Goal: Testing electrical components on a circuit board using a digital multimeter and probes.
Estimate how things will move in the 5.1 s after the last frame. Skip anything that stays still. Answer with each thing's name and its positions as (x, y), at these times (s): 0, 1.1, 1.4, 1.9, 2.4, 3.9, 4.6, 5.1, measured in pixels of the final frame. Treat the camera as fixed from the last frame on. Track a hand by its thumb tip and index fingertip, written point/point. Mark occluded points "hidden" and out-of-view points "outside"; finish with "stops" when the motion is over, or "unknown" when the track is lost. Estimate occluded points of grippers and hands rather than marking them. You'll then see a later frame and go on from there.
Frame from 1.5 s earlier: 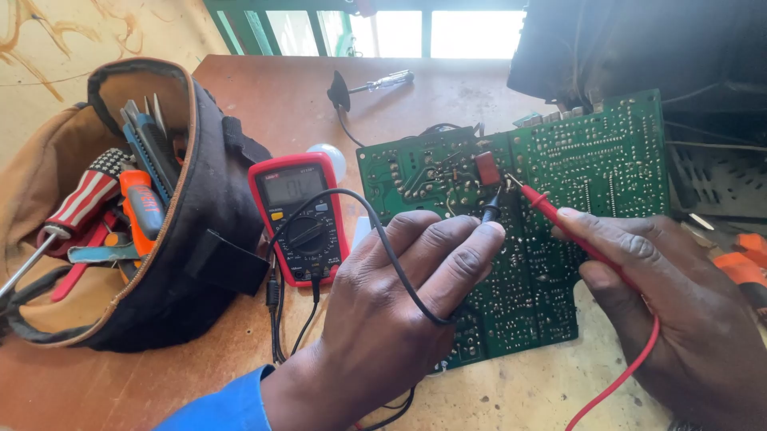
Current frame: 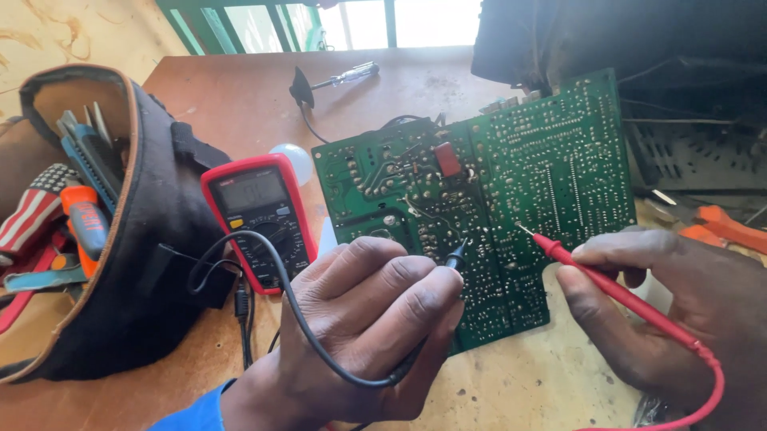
red multimeter probe: (611, 289) (592, 318) (586, 314) (582, 306) (580, 302) (556, 297) (553, 315) (539, 368)
black multimeter probe: (440, 293) (445, 326) (437, 323) (443, 310) (432, 325) (295, 285) (352, 319) (341, 336)
left hand: (454, 297)/(457, 289) (463, 328)/(468, 311) (462, 317)/(467, 301) (469, 304)/(475, 282) (457, 317)/(462, 301) (319, 278)/(338, 272) (383, 306)/(390, 301) (372, 314)/(380, 313)
right hand: (565, 274)/(578, 253) (537, 305)/(547, 284) (535, 307)/(543, 281) (533, 300)/(534, 272) (533, 300)/(536, 269) (532, 305)/(520, 266) (542, 324)/(503, 267) (510, 369)/(494, 355)

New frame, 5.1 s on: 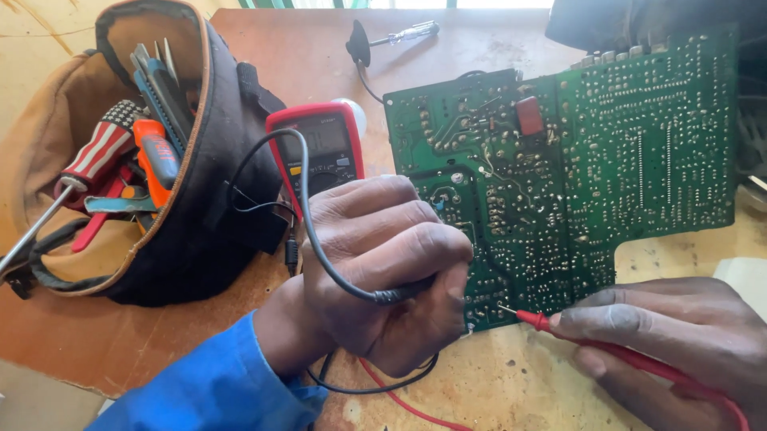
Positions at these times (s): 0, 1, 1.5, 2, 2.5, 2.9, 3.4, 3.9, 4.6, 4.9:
red multimeter probe: (609, 350) (618, 348) (640, 264) (632, 242) (633, 248) (695, 183) (631, 228) (644, 219) (629, 240) (615, 242)
black multimeter probe: (422, 285) (445, 257) (488, 229) (495, 236) (495, 241) (497, 263) (380, 219) (356, 212) (469, 284) (484, 281)
left hand: (463, 263)/(459, 267) (482, 245)/(484, 230) (516, 227)/(532, 200) (519, 238)/(532, 212) (520, 244)/(535, 216) (525, 268)/(528, 236) (398, 222)/(414, 204) (372, 202)/(391, 191) (519, 270)/(509, 251) (520, 273)/(527, 248)
right hand: (576, 347)/(555, 332) (581, 341)/(559, 327) (613, 273)/(600, 226) (607, 256)/(597, 202) (612, 258)/(598, 209) (658, 160)/(656, 145) (596, 232)/(597, 210) (606, 224)/(611, 193) (596, 230)/(583, 201) (574, 234)/(570, 202)

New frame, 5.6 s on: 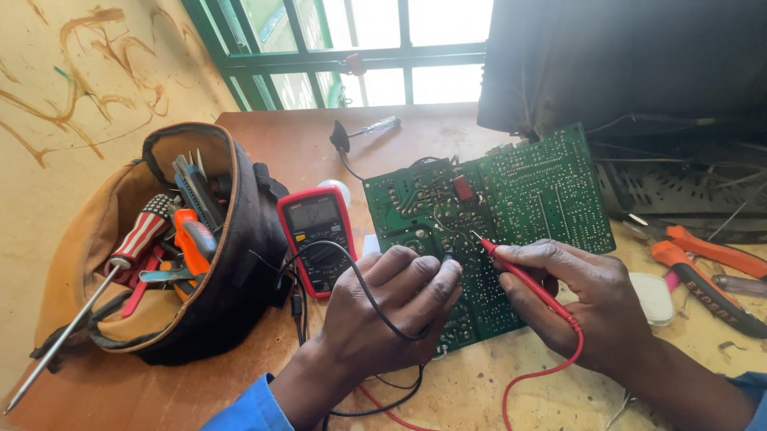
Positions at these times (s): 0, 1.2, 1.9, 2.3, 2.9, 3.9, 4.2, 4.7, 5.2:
red multimeter probe: (525, 279) (527, 270) (527, 269) (552, 242) (576, 218) stops
right hand: (505, 279)/(498, 253) (504, 271)/(496, 244) (503, 271)/(493, 249) (528, 242)/(525, 220) (556, 216)/(554, 191) (552, 217)/(548, 194) stops

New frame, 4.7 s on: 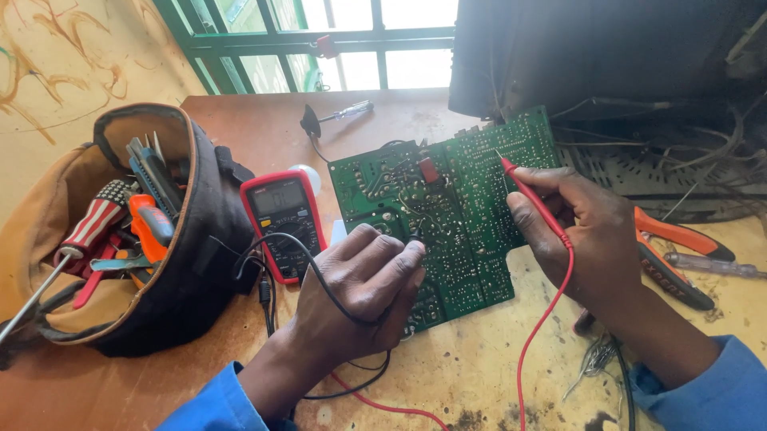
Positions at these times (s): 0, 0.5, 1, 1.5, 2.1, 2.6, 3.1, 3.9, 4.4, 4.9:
red multimeter probe: (536, 200) (535, 199) (521, 225) (480, 257) (467, 256) (472, 262) (474, 274) (460, 285) (465, 287) (463, 276)
black multimeter probe: (398, 285) (399, 285) (335, 256) (338, 251) (342, 253) (318, 239) (325, 288) (349, 281) (350, 285) (353, 288)
left hand: (416, 266)/(421, 251) (418, 267)/(422, 254) (352, 243)/(360, 235) (359, 230)/(362, 234) (362, 234)/(363, 239) (335, 220)/(345, 221) (337, 273)/(343, 284) (365, 259)/(370, 270) (368, 261)/(368, 275) (365, 262)/(365, 280)
right hand: (515, 199)/(513, 177) (514, 199)/(514, 177) (501, 224)/(502, 206) (467, 268)/(456, 245) (463, 267)/(445, 244) (460, 272)/(449, 248) (463, 277)/(450, 263) (456, 291)/(434, 272) (458, 293)/(437, 276) (458, 284)/(438, 263)

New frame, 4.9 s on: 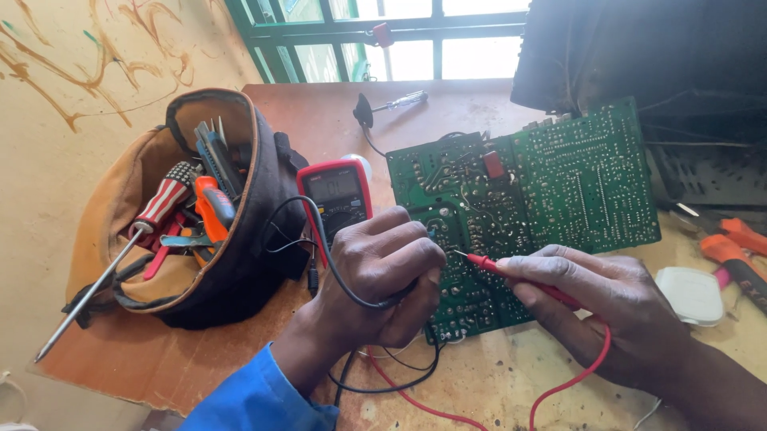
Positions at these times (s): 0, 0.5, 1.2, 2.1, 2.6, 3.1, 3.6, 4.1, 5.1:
red multimeter probe: (530, 283) (526, 284) (565, 266) (598, 258) (576, 272) (574, 278) (573, 280) (578, 280) (605, 278)
black multimeter probe: (413, 286) (414, 286) (435, 311) (436, 298) (436, 297) (453, 291) (457, 281) (459, 285) (474, 302)
left hand: (428, 259)/(426, 278) (430, 259)/(424, 277) (467, 279)/(465, 284) (461, 274)/(462, 279) (461, 271)/(462, 275) (481, 280)/(482, 267) (485, 270)/(490, 253) (488, 273)/(490, 254) (508, 295)/(510, 270)
right hand: (523, 291)/(502, 266) (519, 295)/(494, 272) (536, 265)/(526, 247) (552, 245)/(559, 241) (540, 268)/(534, 257) (535, 269)/(529, 260) (534, 275)/(527, 262) (544, 270)/(538, 263) (574, 266)/(567, 268)

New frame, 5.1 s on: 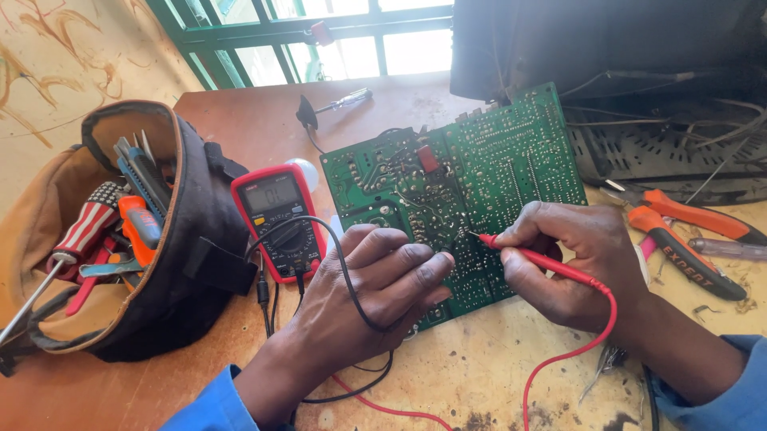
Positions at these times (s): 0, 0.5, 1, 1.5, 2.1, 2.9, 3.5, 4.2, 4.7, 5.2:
red multimeter probe: (539, 260) (538, 261) (533, 249) (551, 232) (577, 209) (592, 217) (604, 187) (577, 206) (568, 210) (558, 208)
black multimeter probe: (416, 298) (415, 294) (415, 293) (410, 303) (397, 292) (414, 294) (493, 234) (439, 220) (452, 198) (452, 200)
left hand: (448, 287)/(448, 262) (446, 280)/(447, 255) (446, 282)/(446, 257) (443, 289)/(446, 264) (427, 279)/(429, 259) (437, 294)/(437, 271) (503, 233)/(512, 206) (446, 224)/(455, 198) (440, 201)/(473, 177) (455, 204)/(474, 180)
right hand: (510, 251)/(504, 253) (507, 254)/(505, 254) (498, 241)/(492, 240) (517, 224)/(511, 217) (540, 214)/(541, 190) (566, 211)/(560, 198) (578, 175)/(574, 160) (553, 200)/(546, 187) (541, 209)/(536, 190) (532, 209)/(528, 184)

